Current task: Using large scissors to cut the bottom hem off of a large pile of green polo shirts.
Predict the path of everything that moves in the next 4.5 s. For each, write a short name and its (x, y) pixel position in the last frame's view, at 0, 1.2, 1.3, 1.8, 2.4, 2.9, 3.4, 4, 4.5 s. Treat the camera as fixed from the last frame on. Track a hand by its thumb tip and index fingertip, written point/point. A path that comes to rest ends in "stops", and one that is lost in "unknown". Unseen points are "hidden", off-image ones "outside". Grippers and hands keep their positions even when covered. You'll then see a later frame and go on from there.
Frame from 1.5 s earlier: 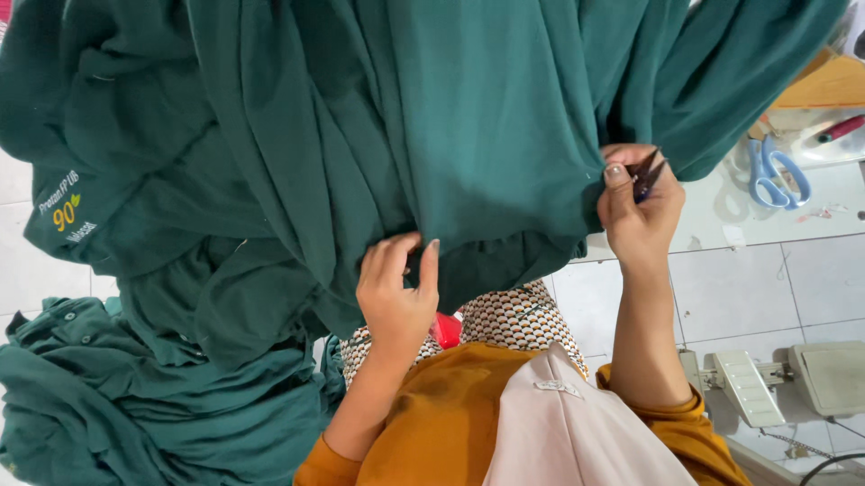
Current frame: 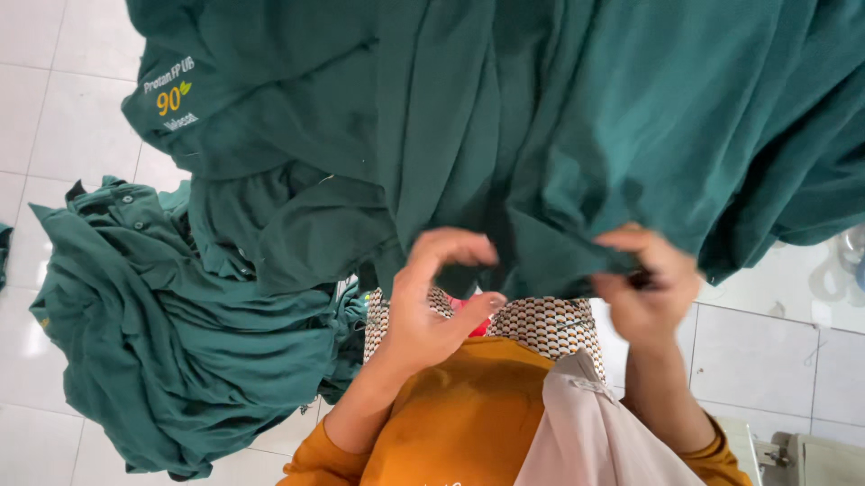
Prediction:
green polo shirt: (568, 149) (542, 142) (541, 141) (538, 150) (555, 146) (540, 142) (545, 129) (587, 136) (590, 101)
small dark blue thread snips: (641, 279) (564, 302) (574, 266) (594, 247) (644, 242) (578, 261) (556, 277) (631, 255) (719, 228)
left hand: (505, 294)/(485, 250) (440, 221)/(441, 208) (497, 298)/(451, 201) (417, 245)/(437, 240) (476, 271)/(474, 270) (353, 252)/(392, 225) (353, 285)/(416, 198) (539, 343)/(534, 323) (413, 249)/(444, 232)
right hand: (610, 270)/(600, 243) (507, 300)/(521, 265) (514, 263)/(519, 257) (558, 256)/(551, 263) (595, 244)/(575, 250) (562, 252)/(543, 227) (545, 259)/(540, 270) (621, 254)/(610, 257) (702, 238)/(723, 196)

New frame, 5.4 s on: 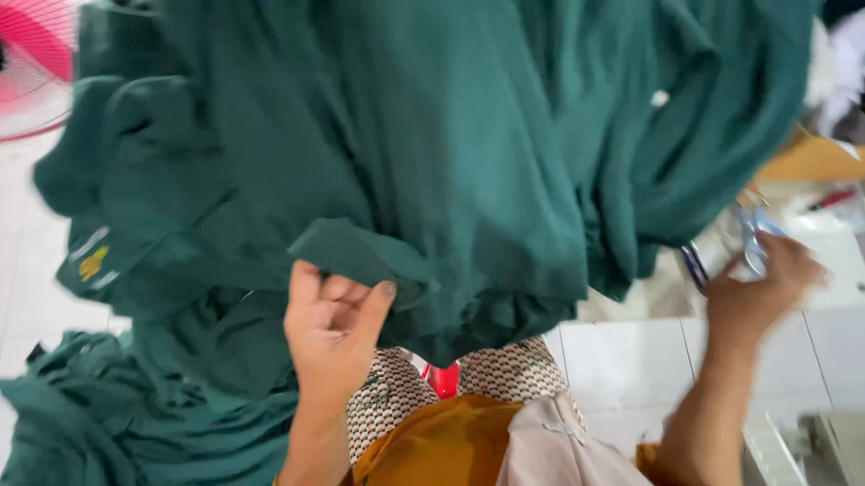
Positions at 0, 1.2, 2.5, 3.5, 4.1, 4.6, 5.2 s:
green polo shirt: (419, 169) (379, 190) (359, 225) (396, 205) (402, 204) (415, 188) (416, 195)
large scissors with light blue handles: (752, 236) (693, 350) (576, 352) (531, 371) (519, 373) (512, 376) (512, 375)
left hand: (384, 286)/(342, 291) (405, 312)/(353, 232) (396, 362)/(383, 305) (408, 339)/(401, 334) (411, 336)/(395, 373) (435, 342)/(440, 350) (444, 349)/(455, 336)
right hand: (746, 263)/(753, 232) (608, 402)/(631, 385) (592, 383)/(636, 377) (532, 380)/(566, 392) (515, 394)/(552, 398) (501, 402)/(543, 408) (490, 397)/(536, 404)

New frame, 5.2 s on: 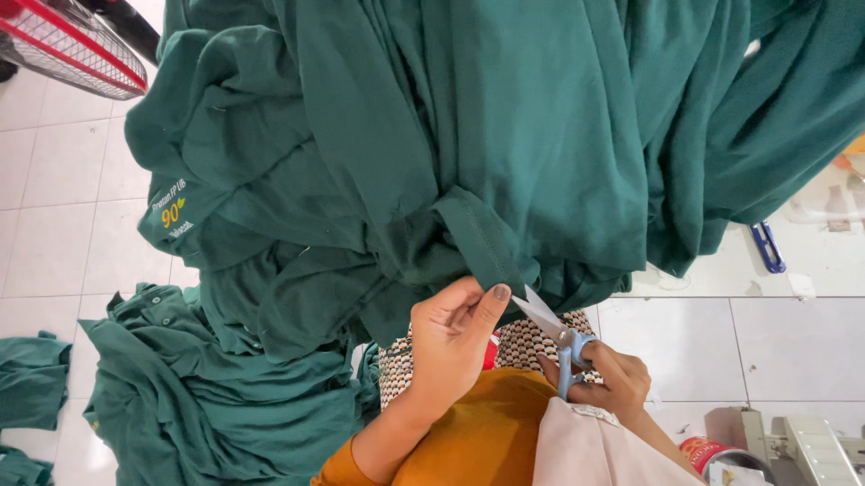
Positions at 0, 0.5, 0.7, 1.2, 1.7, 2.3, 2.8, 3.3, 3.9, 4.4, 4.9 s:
left hand: (504, 295)/(514, 284) (506, 297)/(513, 292) (505, 302)/(510, 294) (495, 305)/(506, 295) (498, 305)/(509, 293) (491, 301)/(502, 286) (500, 307)/(509, 292) (503, 308)/(509, 296) (502, 308)/(511, 297) (503, 307)/(510, 295) (491, 300)/(470, 330)
right hand: (540, 358)/(588, 366) (547, 351)/(577, 365) (538, 361)/(576, 364) (533, 361)/(580, 369) (533, 362)/(576, 364) (530, 366)/(574, 364) (528, 367)/(569, 355) (533, 358)/(566, 361) (528, 373)/(578, 362) (531, 360)/(570, 360) (525, 375)/(570, 370)

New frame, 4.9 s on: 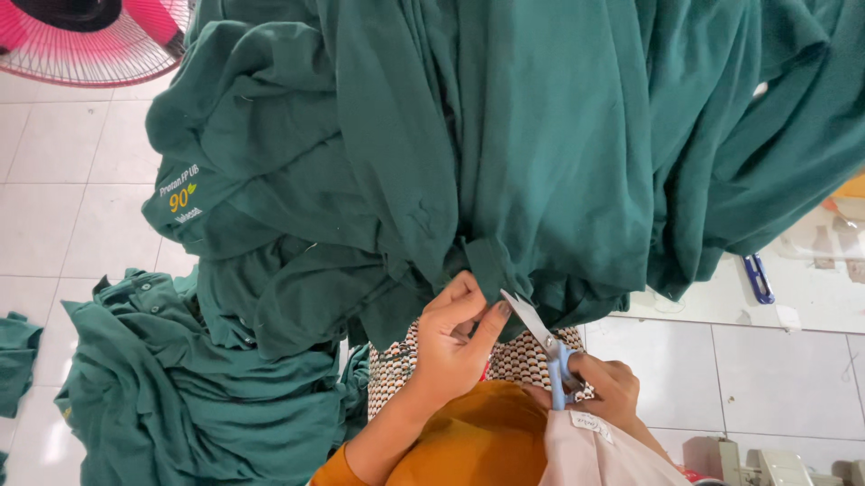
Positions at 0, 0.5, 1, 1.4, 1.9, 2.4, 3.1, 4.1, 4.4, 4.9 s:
green polo shirt: (493, 155) (496, 155) (495, 157) (495, 156) (497, 164) (500, 166) (501, 166) (504, 160) (509, 146) (532, 145)
large scissors with light blue handles: (551, 346) (554, 341) (550, 339) (552, 337) (632, 307) (616, 239) (637, 244) (655, 255) (594, 246) (809, 287)
left hand: (505, 304)/(482, 332) (510, 315)/(518, 292) (514, 317)/(523, 304) (513, 317)/(520, 296) (503, 343)/(498, 340) (490, 330)/(492, 304) (425, 337)/(426, 328) (527, 358)/(507, 327) (514, 386)/(533, 408) unknown
right hand: (525, 383)/(570, 381) (529, 385)/(577, 377) (527, 385)/(575, 378) (537, 374)/(569, 375) (582, 381)/(585, 344) (532, 279)/(554, 275) (541, 285)/(574, 274) (553, 308)/(581, 288) (536, 338)/(541, 287) (721, 305)/(719, 311)

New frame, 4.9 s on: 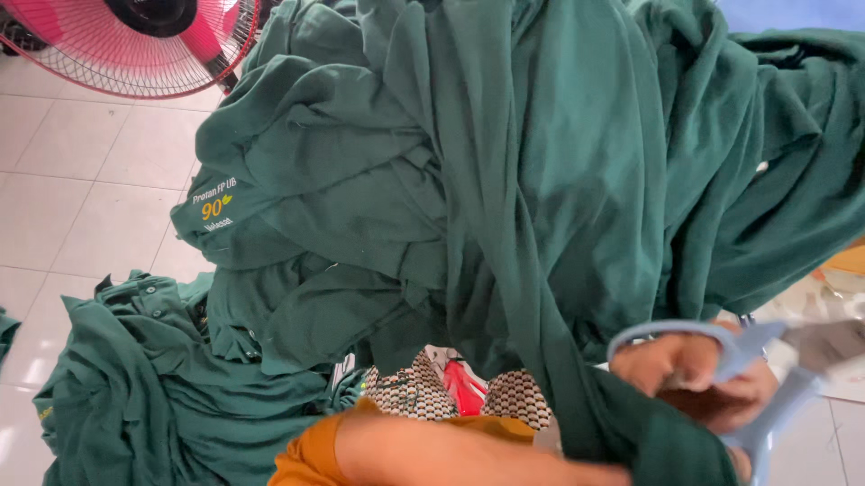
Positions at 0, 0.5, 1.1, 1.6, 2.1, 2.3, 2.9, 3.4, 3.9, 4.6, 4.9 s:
green polo shirt: (547, 196) (540, 180) stops
large scissors with light blue handles: (800, 351) (682, 243) (659, 251) (594, 341) (585, 336) (592, 344) (571, 336) (566, 332) (564, 335) stops
right hand: (719, 361)/(717, 367) (568, 315)/(603, 302) (541, 281)/(584, 273) (561, 378)/(591, 355) (559, 378)/(594, 375) (565, 383)/(604, 384) (545, 373)/(582, 362) (539, 362)/(582, 362) (538, 370)/(574, 368) (531, 373)/(574, 381) (530, 374)/(585, 383)

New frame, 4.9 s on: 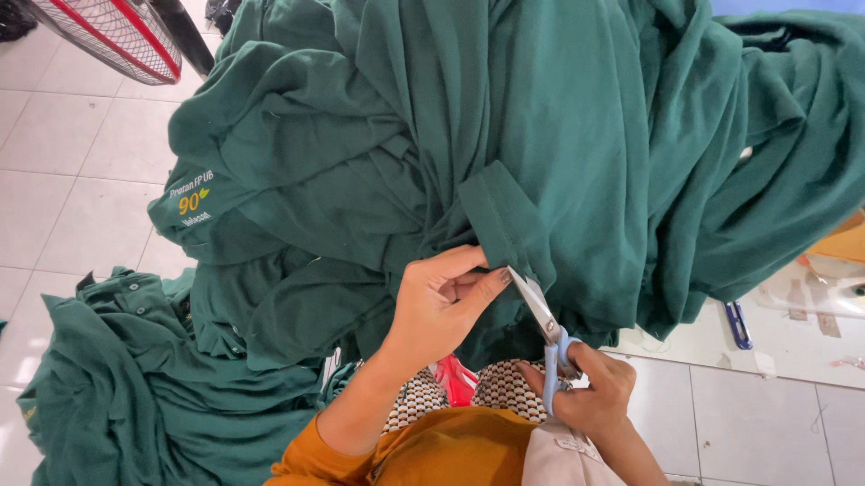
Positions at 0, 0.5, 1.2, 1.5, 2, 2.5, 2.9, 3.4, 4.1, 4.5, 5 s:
large scissors with light blue handles: (551, 331) (549, 330) (547, 336) (546, 331) (544, 335) (545, 340) (547, 337) (545, 349) (547, 348) (543, 353) (543, 356)
left hand: (508, 277)/(518, 262) (512, 282)/(524, 268) (512, 286)/(511, 293) (514, 291)/(519, 292) (507, 278)/(517, 274) (516, 299)/(527, 292) (520, 303)/(532, 291) (519, 299)/(502, 324) (523, 315)/(536, 301) (509, 300)/(495, 326) (520, 321)/(531, 312)
right hand: (519, 366)/(574, 374) (517, 367)/(566, 372) (514, 380)/(561, 373) (515, 372)/(570, 377) (515, 367)/(554, 372) (510, 381)/(560, 378) (517, 371)/(560, 379) (510, 395)/(562, 391) (519, 386)/(568, 395) (516, 392)/(561, 395) (513, 403)/(561, 396)

